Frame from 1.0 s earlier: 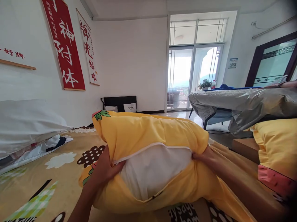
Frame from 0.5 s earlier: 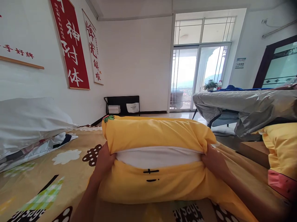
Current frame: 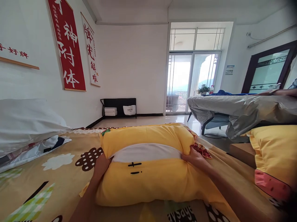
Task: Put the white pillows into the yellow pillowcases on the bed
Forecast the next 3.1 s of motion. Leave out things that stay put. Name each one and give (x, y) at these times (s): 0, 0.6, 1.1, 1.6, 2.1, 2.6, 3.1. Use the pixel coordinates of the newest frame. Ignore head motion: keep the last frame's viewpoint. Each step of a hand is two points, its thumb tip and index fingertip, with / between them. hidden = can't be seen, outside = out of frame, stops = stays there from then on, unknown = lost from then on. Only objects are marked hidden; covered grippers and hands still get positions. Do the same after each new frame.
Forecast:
yellow pillowcase with white pillow inside: (148, 164) (140, 173) (139, 184) (129, 187) (126, 190) (133, 204) (124, 207)
left hand: (111, 155)/(111, 154) (83, 157)/(87, 152) unknown
right hand: (183, 156)/(183, 152) (188, 154)/(192, 152) (173, 165)/(174, 164) (156, 154)/(153, 146) (170, 152)/(164, 148) (196, 159)/(181, 148) (190, 175)/(180, 176)

